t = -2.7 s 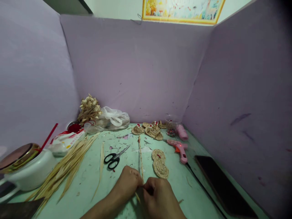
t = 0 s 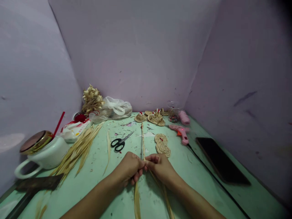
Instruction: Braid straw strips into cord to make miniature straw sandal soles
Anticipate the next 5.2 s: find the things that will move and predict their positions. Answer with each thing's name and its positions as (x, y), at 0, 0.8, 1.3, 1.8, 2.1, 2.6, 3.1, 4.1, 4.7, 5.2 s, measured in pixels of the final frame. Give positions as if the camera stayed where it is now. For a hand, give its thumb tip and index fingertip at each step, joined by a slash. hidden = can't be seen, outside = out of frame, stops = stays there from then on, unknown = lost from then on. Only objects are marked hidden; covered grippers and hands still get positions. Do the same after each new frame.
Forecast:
left hand: (145, 164)/(145, 170) (143, 168)/(140, 170) (145, 165)/(144, 169) (147, 164)/(146, 168) (148, 163)/(144, 168) (144, 166)/(142, 172) (147, 192)/(151, 180) (148, 166)/(145, 169) (145, 167)/(142, 171) (146, 167)/(144, 168)
right hand: (143, 163)/(144, 168) (148, 169)/(150, 176) (141, 154)/(146, 159) (144, 155)/(145, 158) (147, 160)/(146, 163) (145, 162)/(149, 165) (145, 162)/(148, 165) (145, 164)/(148, 165) (149, 174)/(148, 178) (153, 177)/(151, 171)

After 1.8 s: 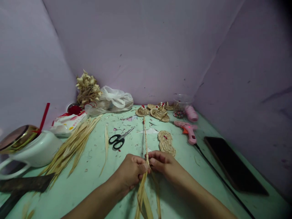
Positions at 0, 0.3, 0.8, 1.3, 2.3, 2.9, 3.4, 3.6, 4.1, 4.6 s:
braided straw cord with loose strands: (147, 160) (148, 160) (148, 163) (148, 164) (148, 164) (148, 166) (149, 169) stops
left hand: (150, 168)/(149, 173) (151, 168)/(146, 174) (145, 169)/(143, 176) (149, 200)/(152, 184) (151, 171)/(148, 174) (148, 172)/(144, 177) (149, 173)/(146, 174) (147, 174)/(144, 175) (147, 174)/(143, 174) (145, 178)/(143, 183)
right hand: (147, 158)/(147, 161) (149, 163)/(148, 166) (147, 165)/(152, 169) (148, 166)/(150, 169) (147, 168)/(150, 169) (151, 179)/(151, 184) (156, 185)/(154, 176) (155, 194)/(148, 179) (153, 193)/(148, 181) (146, 171)/(152, 175)

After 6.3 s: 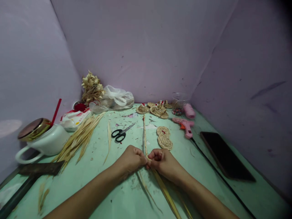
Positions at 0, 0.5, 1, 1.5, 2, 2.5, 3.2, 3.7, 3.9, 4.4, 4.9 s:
single flat straw strip: (109, 142) (109, 142) (109, 142) (109, 142) (109, 142) (109, 142) (109, 142) (112, 145) (113, 151) (118, 176) (121, 186)
left hand: (146, 162)/(146, 165) (144, 164)/(142, 166) (147, 163)/(146, 168) (147, 163)/(146, 166) (140, 164)/(137, 170) (88, 122)/(89, 122) (109, 126)/(107, 129) (110, 127)/(109, 129) (105, 125)/(105, 127) (133, 164)/(135, 168) (143, 161)/(142, 163)
right hand: (145, 164)/(149, 160) (150, 172)/(149, 178) (152, 174)/(151, 179) (149, 157)/(149, 160) (145, 160)/(150, 167) (142, 161)/(149, 168) (143, 160)/(147, 166) (142, 160)/(147, 167) (142, 160)/(148, 167) (144, 161)/(148, 166) (145, 161)/(147, 165)

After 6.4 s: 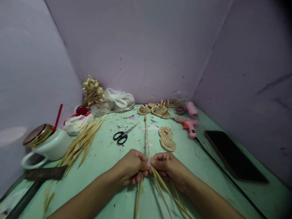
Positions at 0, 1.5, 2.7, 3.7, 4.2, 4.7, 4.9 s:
braided straw cord with loose strands: (150, 160) (152, 162) (152, 164) (148, 162) (147, 163) stops
left hand: (153, 166)/(151, 170) (151, 167)/(151, 169) (150, 169)/(150, 172) (151, 170)/(149, 174) (149, 171)/(145, 172) (146, 170)/(144, 174) (143, 170)/(140, 177)
right hand: (149, 163)/(152, 168) (152, 170)/(155, 162) (156, 173)/(156, 180) (145, 165)/(148, 170) (144, 173)/(145, 173) (145, 165)/(150, 177) (146, 168)/(149, 178)

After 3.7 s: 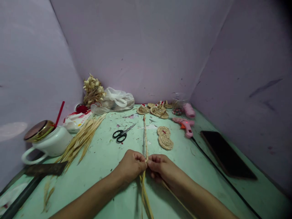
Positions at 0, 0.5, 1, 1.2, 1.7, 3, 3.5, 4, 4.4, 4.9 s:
left hand: (149, 166)/(148, 170) (147, 167)/(143, 168) (145, 166)/(143, 170) (142, 166)/(139, 173) (150, 192)/(152, 185) (147, 168)/(145, 170) (146, 170)/(145, 174) (146, 171)/(147, 174) (152, 169)/(149, 174) (145, 171)/(143, 178)
right hand: (144, 161)/(146, 166) (143, 169)/(143, 169) (143, 161)/(148, 173) (144, 164)/(147, 173) (142, 162)/(146, 171) (149, 168)/(150, 174) (152, 172)/(154, 181) (148, 189)/(144, 183) (149, 161)/(150, 163) (146, 167)/(150, 173)

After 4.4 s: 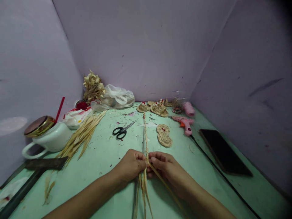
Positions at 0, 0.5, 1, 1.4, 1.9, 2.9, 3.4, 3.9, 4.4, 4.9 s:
braided straw cord with loose strands: (147, 160) (146, 159) (146, 159) (147, 161) (147, 160) (146, 164) (145, 163) (145, 163) (145, 164) (146, 167)
left hand: (152, 164)/(148, 169) (144, 166)/(142, 173) (148, 189)/(153, 178) (141, 163)/(143, 160) (145, 169)/(144, 173) (149, 170)/(145, 175) (145, 175)/(142, 183) (147, 168)/(143, 181) (142, 173)/(143, 176) (144, 173)/(140, 179)
right hand: (149, 157)/(149, 159) (145, 163)/(149, 168) (144, 162)/(149, 167) (145, 163)/(152, 168) (152, 167)/(150, 168) (147, 160)/(148, 166) (145, 166)/(148, 171) (143, 172)/(147, 168) (146, 173)/(147, 173) (148, 184)/(145, 190)

